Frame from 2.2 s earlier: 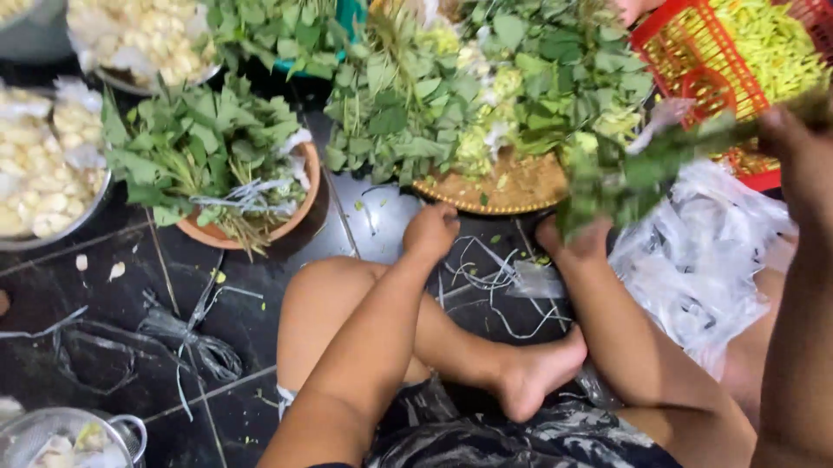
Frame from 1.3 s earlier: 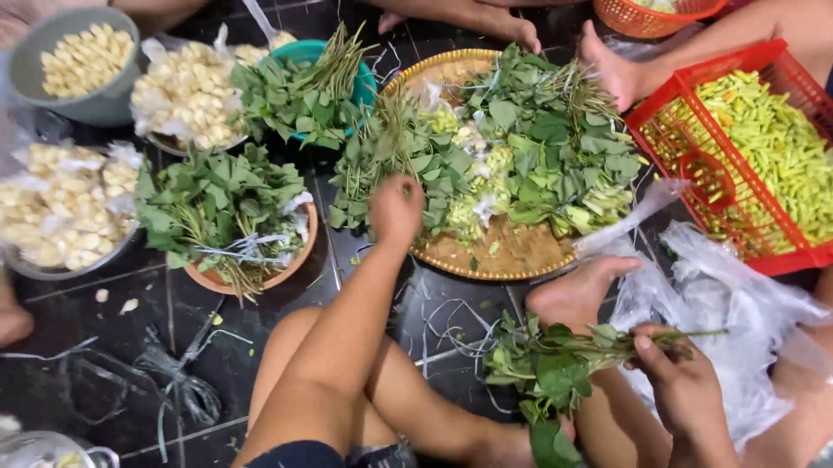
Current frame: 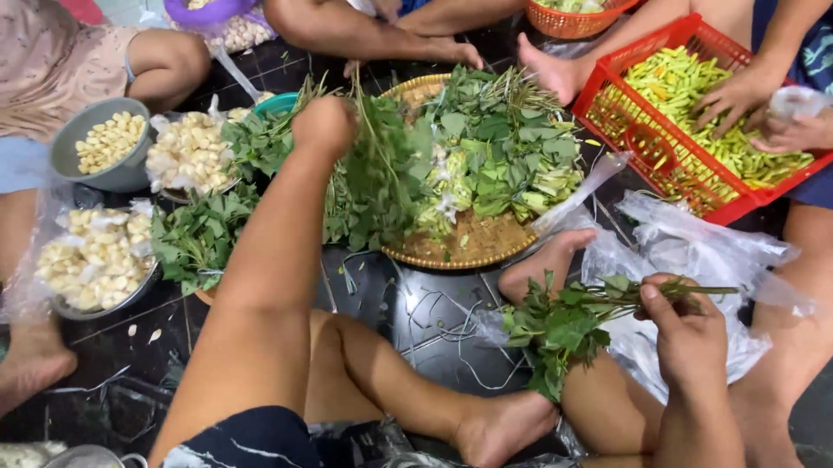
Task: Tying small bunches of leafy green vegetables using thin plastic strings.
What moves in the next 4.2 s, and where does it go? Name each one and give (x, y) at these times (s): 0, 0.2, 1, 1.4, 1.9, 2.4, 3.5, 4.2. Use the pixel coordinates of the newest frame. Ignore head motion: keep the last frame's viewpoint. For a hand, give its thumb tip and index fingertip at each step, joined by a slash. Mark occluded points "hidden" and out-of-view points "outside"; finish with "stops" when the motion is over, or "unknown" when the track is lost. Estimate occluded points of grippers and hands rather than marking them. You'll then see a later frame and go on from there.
bunch of long-stemmed leafy greens: (592, 312) (585, 313) (591, 296) (544, 355) (618, 298) (621, 301) (293, 347) (319, 320)
loose clump of leafy greens: (377, 162) (357, 166) (368, 196) stops
thin plastic string: hidden hidden hidden hidden hidden (451, 302) (298, 408) (342, 345)
left hand: (346, 126)/(349, 127) (320, 69)/(319, 80) (333, 23)/(341, 35) (555, 321)/(562, 290) (455, 291)/(454, 293) (449, 293)/(446, 293) (282, 392)/(281, 395) (346, 357)/(336, 341)
right hand: (651, 293)/(650, 283) (640, 292)/(641, 281) (650, 289)/(659, 276) (558, 327)/(561, 302) (690, 296)/(697, 288) (671, 292)/(685, 290) (327, 422)/(321, 420) (357, 356)/(360, 351)

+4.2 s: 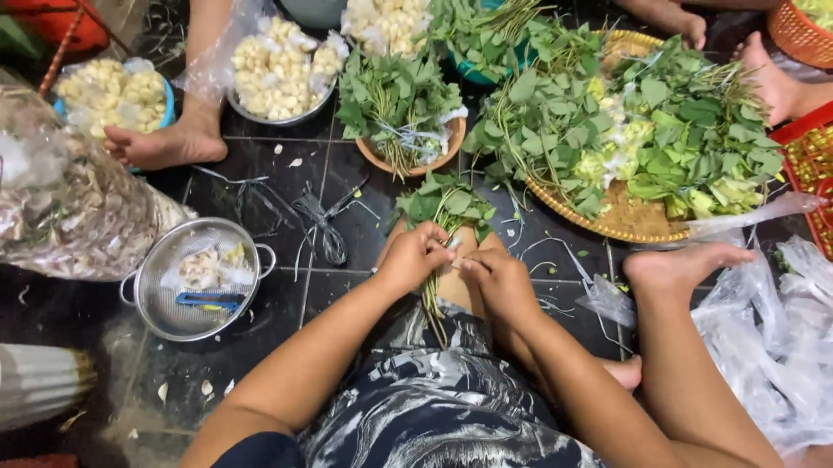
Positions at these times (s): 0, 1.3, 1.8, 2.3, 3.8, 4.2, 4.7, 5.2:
bunch of long-stemmed leafy greens: (442, 218) (444, 218) (441, 218) (437, 224) (441, 220) (440, 223) (435, 203) (418, 116)
thin plastic string: (453, 250) (441, 252) (430, 237) (444, 260) (442, 254) (437, 258) (429, 218) (422, 181)
left hand: (453, 261)/(448, 244) (455, 256)/(451, 252) (441, 244)/(442, 242) (436, 255)/(430, 252) (438, 258)/(441, 254) (423, 253)/(415, 253) (433, 225)/(409, 205) (418, 151)/(401, 140)
right hand: (463, 265)/(465, 263) (453, 250)/(462, 250) (448, 255)/(451, 247) (465, 260)/(468, 260) (449, 259)/(447, 252) (458, 271)/(461, 275) (489, 285)/(483, 280) (550, 295)/(545, 286)

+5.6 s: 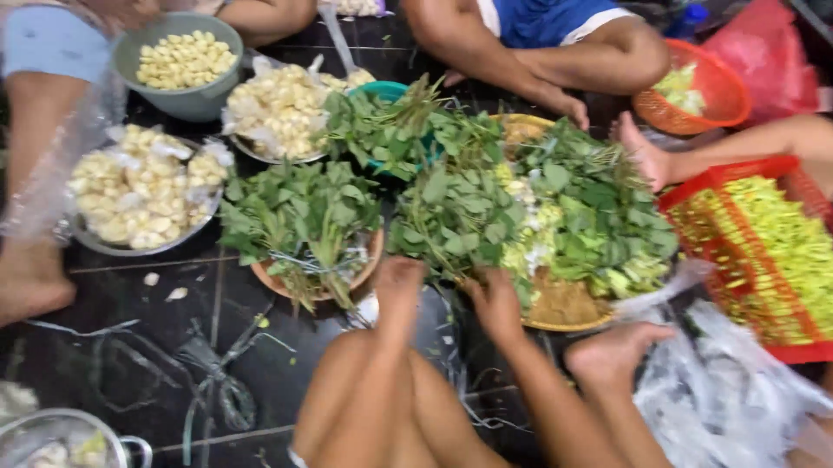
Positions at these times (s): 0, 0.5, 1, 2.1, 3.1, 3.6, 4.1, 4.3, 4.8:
small bunch of leafy greens: hidden hidden (611, 254) (516, 297) (548, 341) (538, 339) (573, 320) (653, 347) (520, 351)
loose clump of leafy greens: (453, 214) (453, 214) (445, 224) (468, 235) stops
left hand: (418, 265)/(412, 265) (446, 269)/(436, 270) (472, 276)/(474, 281) (506, 315)/(498, 314) (505, 325)/(502, 325) (499, 298)/(499, 298) (521, 339)/(516, 338) (516, 335)/(510, 332) (467, 324)/(447, 313)
right hand: (466, 281)/(476, 272) (477, 245)/(483, 240) (637, 256)/(640, 256) (667, 313)/(627, 305) (603, 345)/(638, 331) (577, 368)/(570, 376) (662, 334)/(622, 340) (618, 354)/(609, 354) (640, 325)/(592, 310)

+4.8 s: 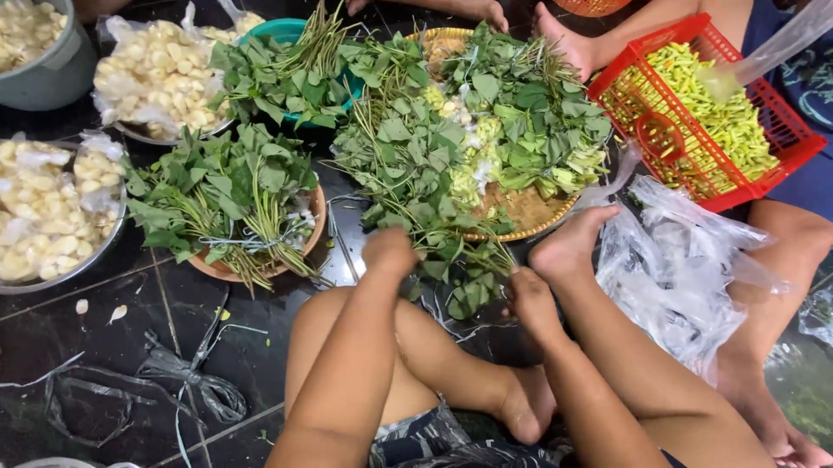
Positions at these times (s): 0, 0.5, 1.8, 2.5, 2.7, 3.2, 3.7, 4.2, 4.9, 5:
small bunch of leafy greens: (479, 270) (578, 221) (521, 276) (503, 268) (499, 272) (571, 265) (592, 279) (518, 289) (505, 315) (549, 287)
loose clump of leafy greens: (404, 162) (389, 151) (388, 167) stops
left hand: (424, 259)/(403, 254) (376, 197)/(394, 199) (461, 274)/(464, 251) (495, 292)/(499, 295) (496, 281)/(506, 291) (475, 368)/(464, 354) (561, 329)/(573, 350) (515, 309)/(513, 308) (512, 320)/(504, 319) (508, 321)/(502, 317)
right hand: (584, 214)/(539, 213) (606, 238)/(604, 243) (562, 279)/(559, 282) (504, 290)/(504, 301) (522, 271)/(508, 262) (598, 270)/(595, 280) (620, 291)/(623, 304) (545, 308)/(542, 324) (637, 209)/(565, 205) (621, 249)/(582, 250)

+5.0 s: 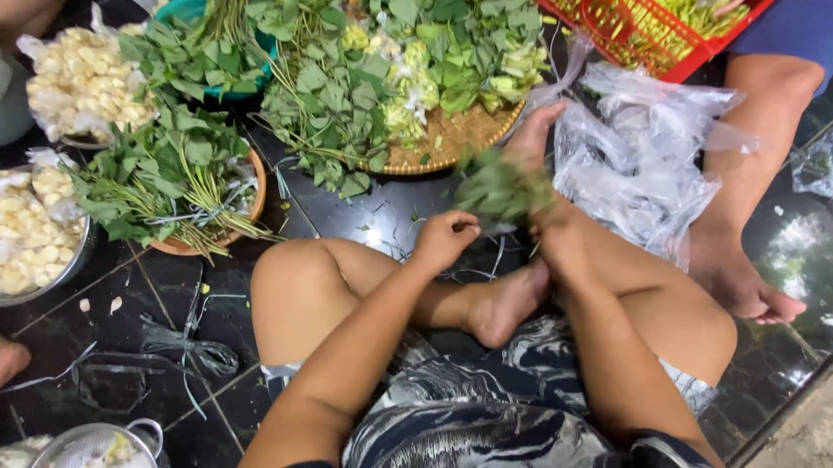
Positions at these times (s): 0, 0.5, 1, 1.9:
small bunch of leafy greens: (505, 191) (530, 185) (473, 170) (273, 285)
thin plastic string: hidden (430, 229) (372, 241) (275, 336)
left hand: (480, 236)/(476, 234) (465, 248)/(466, 251) (371, 231)/(367, 230) (271, 334)/(270, 338)
right hand: (562, 133)/(535, 146) (560, 196)/(544, 220) (493, 175)/(487, 177) (308, 335)/(303, 305)

